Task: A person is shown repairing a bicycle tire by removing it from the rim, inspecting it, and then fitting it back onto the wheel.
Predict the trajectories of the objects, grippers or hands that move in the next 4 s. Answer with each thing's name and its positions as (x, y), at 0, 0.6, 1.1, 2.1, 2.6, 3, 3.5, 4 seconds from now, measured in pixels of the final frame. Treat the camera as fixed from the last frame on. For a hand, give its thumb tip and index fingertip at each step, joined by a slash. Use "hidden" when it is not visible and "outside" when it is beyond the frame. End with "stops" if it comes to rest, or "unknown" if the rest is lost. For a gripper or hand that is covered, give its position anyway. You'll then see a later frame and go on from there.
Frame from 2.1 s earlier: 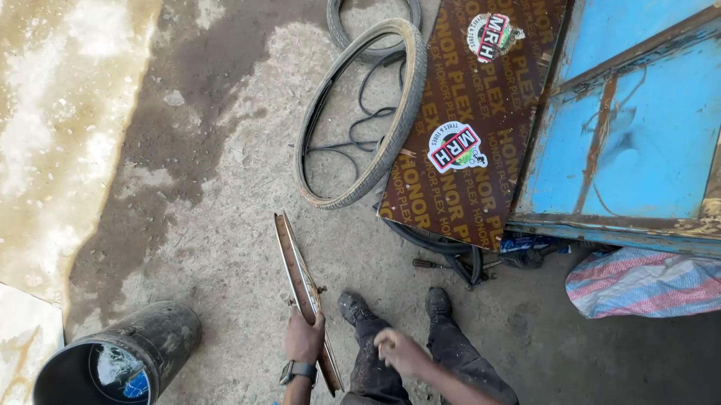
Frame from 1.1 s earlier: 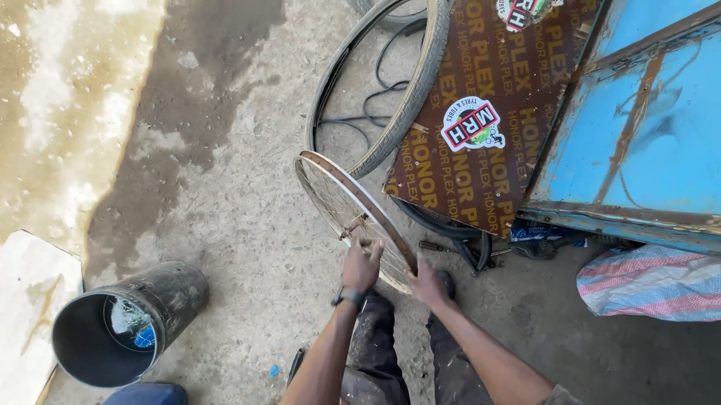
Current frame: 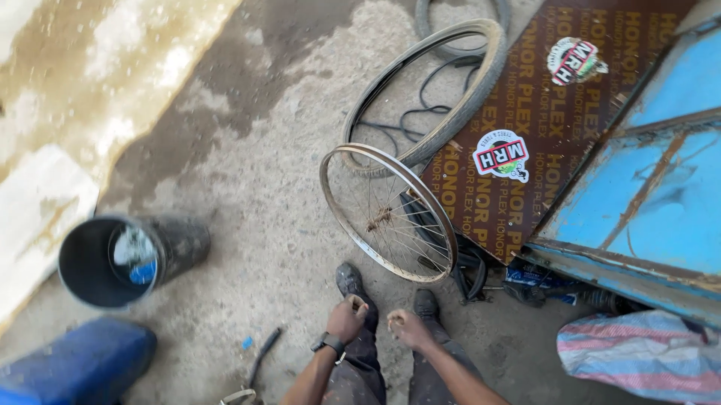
left hand: (365, 306)/(362, 311) outside outside outside unknown
right hand: (390, 321)/(388, 321) (491, 320)/(490, 319) (419, 371)/(411, 355) outside outside outside outside outside

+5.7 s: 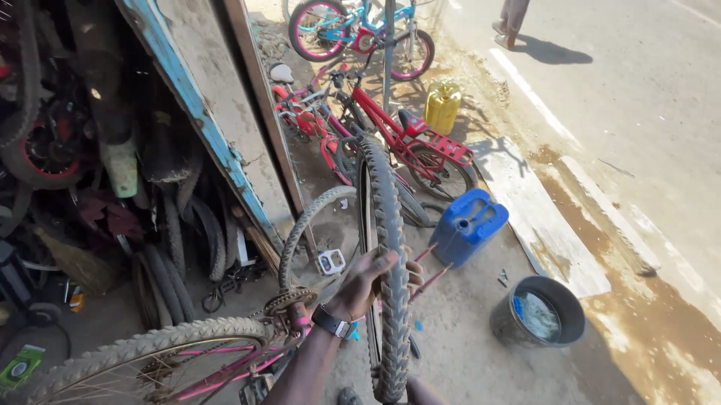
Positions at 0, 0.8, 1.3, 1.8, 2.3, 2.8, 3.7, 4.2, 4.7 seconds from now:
knobby bicycle tire: (385, 268) (436, 363) (421, 344) (401, 352) (391, 377) (383, 403) outside stops
left hand: (393, 255)/(408, 253) outside outside outside outside outside outside outside outside

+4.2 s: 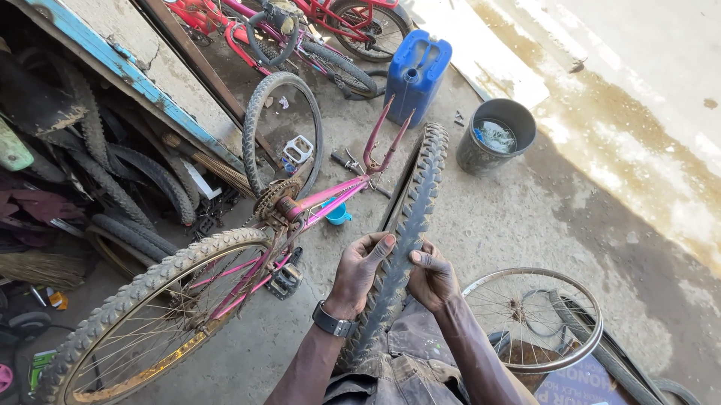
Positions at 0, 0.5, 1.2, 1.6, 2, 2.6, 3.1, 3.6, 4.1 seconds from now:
knobby bicycle tire: (399, 245) (394, 248) (412, 223) (418, 223) (433, 216) (446, 207) (494, 218) (586, 206) (661, 205)
left hand: (392, 239)/(394, 239) (383, 239)/(387, 240) (387, 285)/(363, 253) (392, 283)/(375, 253) (398, 283)/(382, 245) (411, 280)/(387, 247) (393, 225)/(408, 223) (509, 204)/(511, 205) (570, 194)/(570, 198)
right hand: (407, 255)/(397, 229) (396, 257)/(395, 237) (390, 253)/(410, 252) (398, 255)/(402, 246) (406, 248)/(407, 233) (444, 218)/(437, 204) (543, 200)/(538, 210) (659, 194)/(659, 190) outside/(708, 196)

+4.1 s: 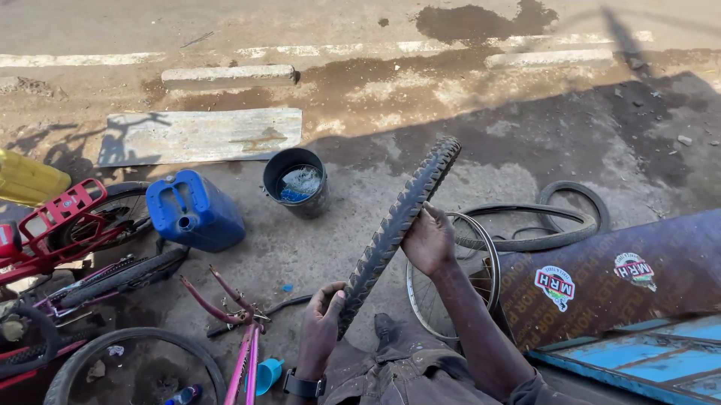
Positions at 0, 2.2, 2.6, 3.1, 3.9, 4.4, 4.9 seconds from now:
knobby bicycle tire: (392, 234) (576, 335) (631, 353) (683, 331) (664, 320) (683, 372) (662, 387)
left hand: (340, 293)/(347, 286) (451, 319)/(453, 338) (561, 338)/(557, 351) (597, 354)/(585, 360) (630, 343)/(625, 338) (642, 402)/(630, 390) outside
right hand: (428, 204)/(405, 197) (664, 349)/(639, 315) (710, 350)/(686, 333) (693, 353)/(674, 340) (646, 359)/(618, 355) outside outside

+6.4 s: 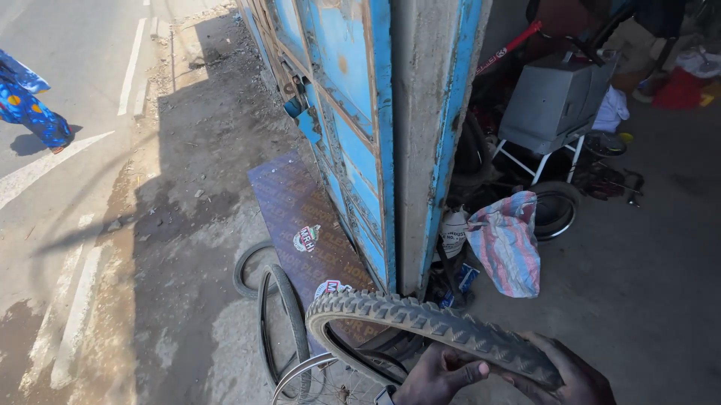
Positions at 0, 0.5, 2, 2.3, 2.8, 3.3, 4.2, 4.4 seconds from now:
knobby bicycle tire: (428, 343) (568, 363) outside outside outside outside outside outside
left hand: (487, 359)/(498, 356) outside/(684, 404) outside outside outside outside outside outside
right hand: (504, 368)/(521, 333) (652, 380)/(646, 353) outside outside outside outside outside outside

